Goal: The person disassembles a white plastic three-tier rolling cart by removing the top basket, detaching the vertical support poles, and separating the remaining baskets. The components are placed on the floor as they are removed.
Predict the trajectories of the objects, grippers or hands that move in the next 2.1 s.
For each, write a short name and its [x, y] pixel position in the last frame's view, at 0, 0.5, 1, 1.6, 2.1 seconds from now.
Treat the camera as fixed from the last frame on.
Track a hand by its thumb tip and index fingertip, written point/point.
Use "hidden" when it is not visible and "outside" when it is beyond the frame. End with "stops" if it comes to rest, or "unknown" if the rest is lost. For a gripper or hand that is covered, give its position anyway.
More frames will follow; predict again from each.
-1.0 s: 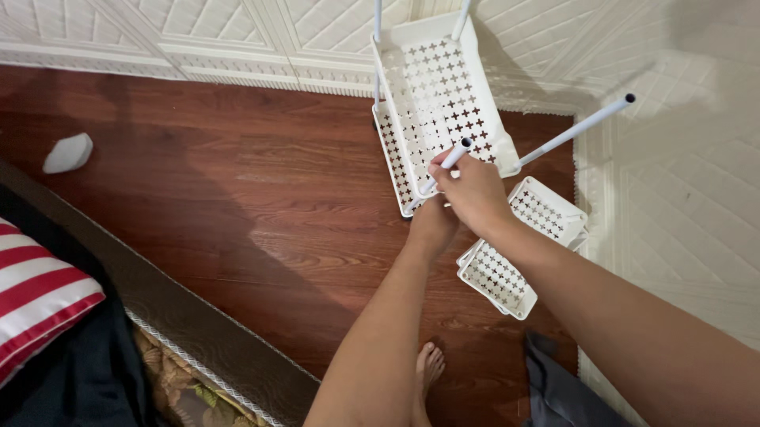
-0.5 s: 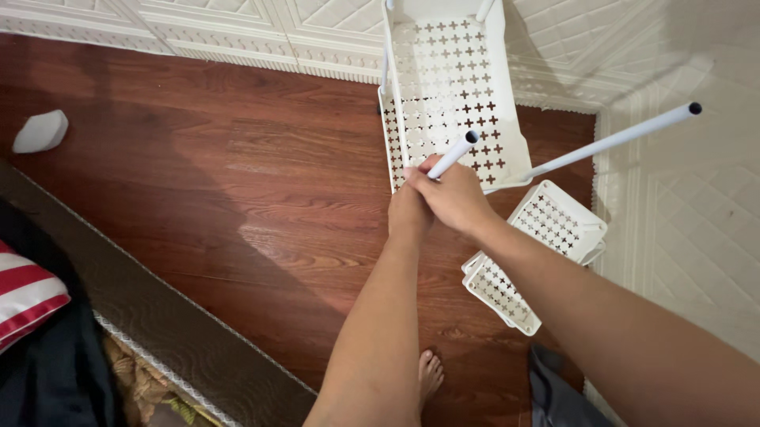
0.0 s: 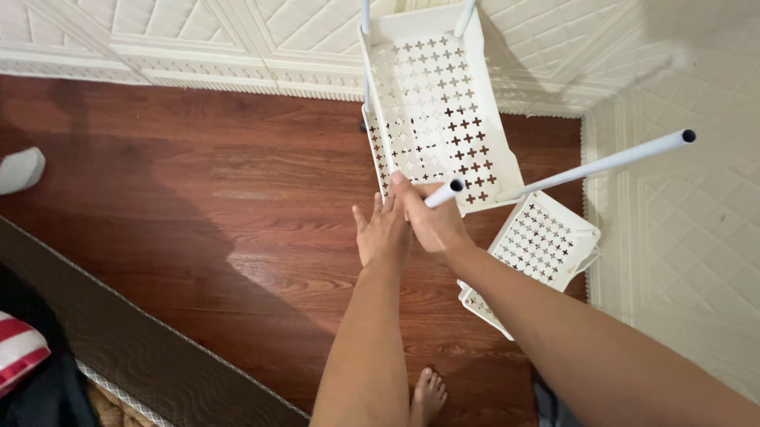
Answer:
white support pole: [432, 200] [435, 212] [461, 189] [459, 194] [465, 192]
white plastic basket cart: [437, 116] [450, 116] [460, 112] [462, 122] [452, 111]
left hand: [402, 219]/[401, 181] [400, 222]/[412, 184] [403, 232]/[417, 178] [429, 218]/[421, 174] [422, 224]/[413, 178]
right hand: [397, 177]/[409, 221] [398, 201]/[411, 230] [447, 159]/[429, 198] [443, 152]/[424, 203] [446, 157]/[434, 211]

